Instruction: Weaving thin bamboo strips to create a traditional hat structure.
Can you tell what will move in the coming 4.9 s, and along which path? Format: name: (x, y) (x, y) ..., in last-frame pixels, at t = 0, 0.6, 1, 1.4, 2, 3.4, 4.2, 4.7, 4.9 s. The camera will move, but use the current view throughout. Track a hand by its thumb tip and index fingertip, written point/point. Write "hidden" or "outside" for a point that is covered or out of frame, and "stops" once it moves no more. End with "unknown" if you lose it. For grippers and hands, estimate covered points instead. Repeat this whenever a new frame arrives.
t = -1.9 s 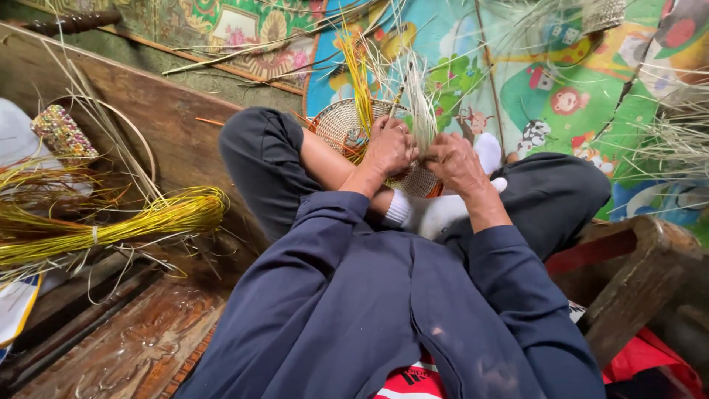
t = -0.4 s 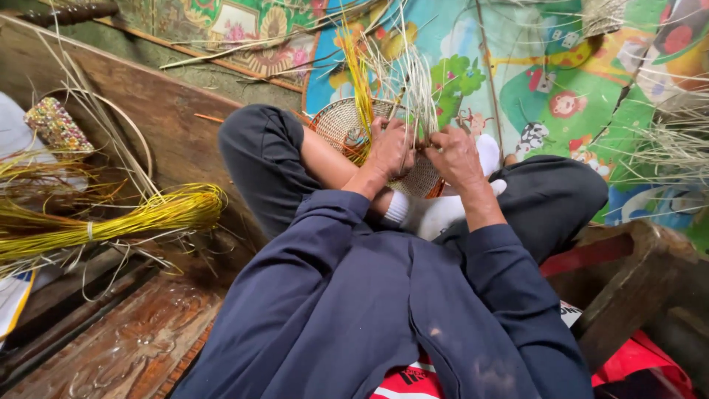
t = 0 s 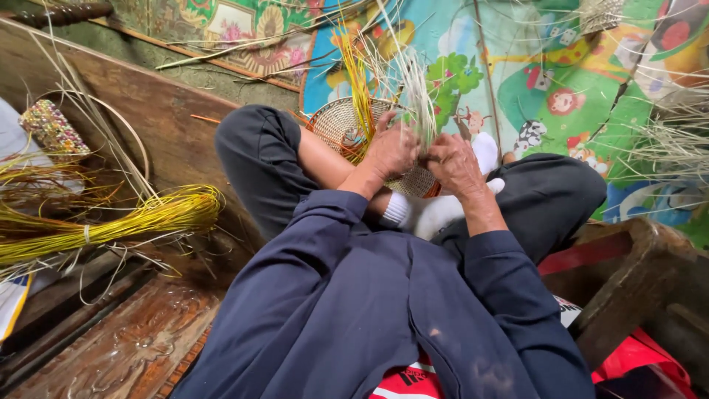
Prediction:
right hand: (424, 160)/(430, 164) (425, 148)/(432, 146) (428, 152)/(432, 154) (431, 145)/(431, 142) (428, 127)/(432, 133) (434, 154)/(438, 149) (440, 151)/(444, 147) (438, 142)/(440, 142) (440, 152)/(445, 149)

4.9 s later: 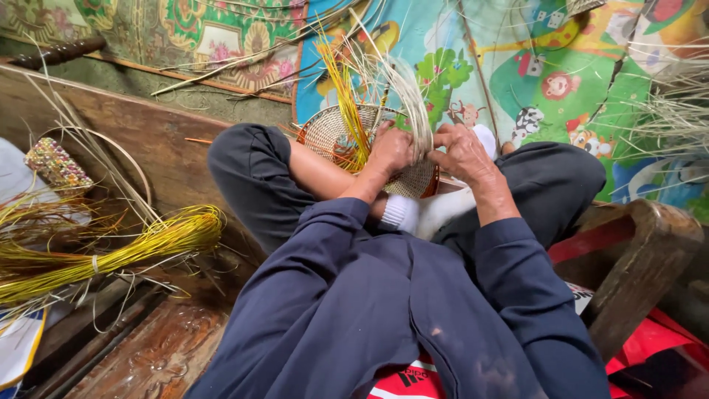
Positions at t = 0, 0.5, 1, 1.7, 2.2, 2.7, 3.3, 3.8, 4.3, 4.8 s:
right hand: (428, 153)/(433, 150) (432, 154)/(432, 147) (426, 134)/(429, 136) (427, 147)/(428, 144) (429, 143)/(432, 143) (430, 137)/(432, 136) (430, 148)/(432, 148) (434, 155)/(433, 149) (430, 154)/(431, 151) (428, 153)/(429, 152)

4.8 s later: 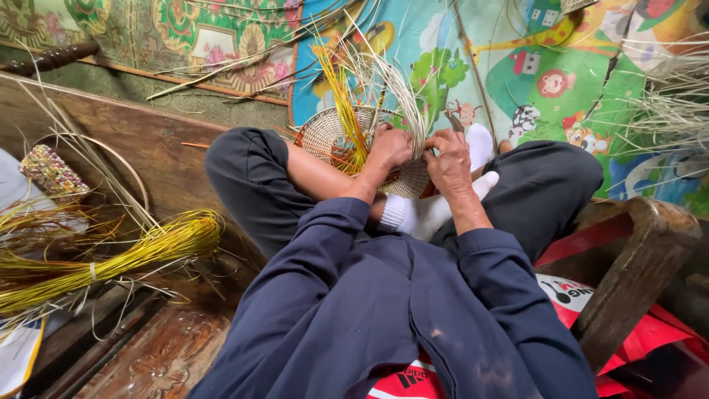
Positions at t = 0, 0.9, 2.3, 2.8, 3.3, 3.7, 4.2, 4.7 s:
left hand: (415, 140)/(406, 148) (417, 148)/(405, 148) (418, 149)/(404, 143) (418, 143)/(404, 150) (415, 143)/(405, 146) (417, 148)/(410, 152) (409, 141)/(406, 132) (411, 95)/(408, 90)
right hand: (424, 154)/(426, 152) (427, 136)/(428, 137) (427, 139)/(430, 138) (430, 136)/(429, 134) (430, 136)/(423, 129) (425, 124)/(418, 120) (390, 163)/(416, 146) (454, 103)/(447, 120)

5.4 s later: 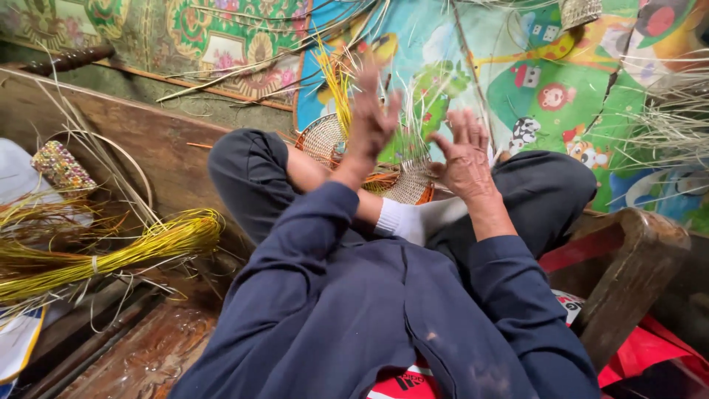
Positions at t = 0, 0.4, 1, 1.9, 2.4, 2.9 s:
left hand: (400, 91)/(387, 60) (418, 143)/(431, 123) (424, 154)/(434, 131) (425, 160)/(423, 149) (424, 156)/(421, 151) (433, 203)/(439, 192)
right hand: (431, 165)/(434, 132) (435, 164)/(428, 152) (428, 165)/(438, 167) (435, 160)/(437, 164) (441, 157)/(428, 147) (467, 111)/(465, 96)

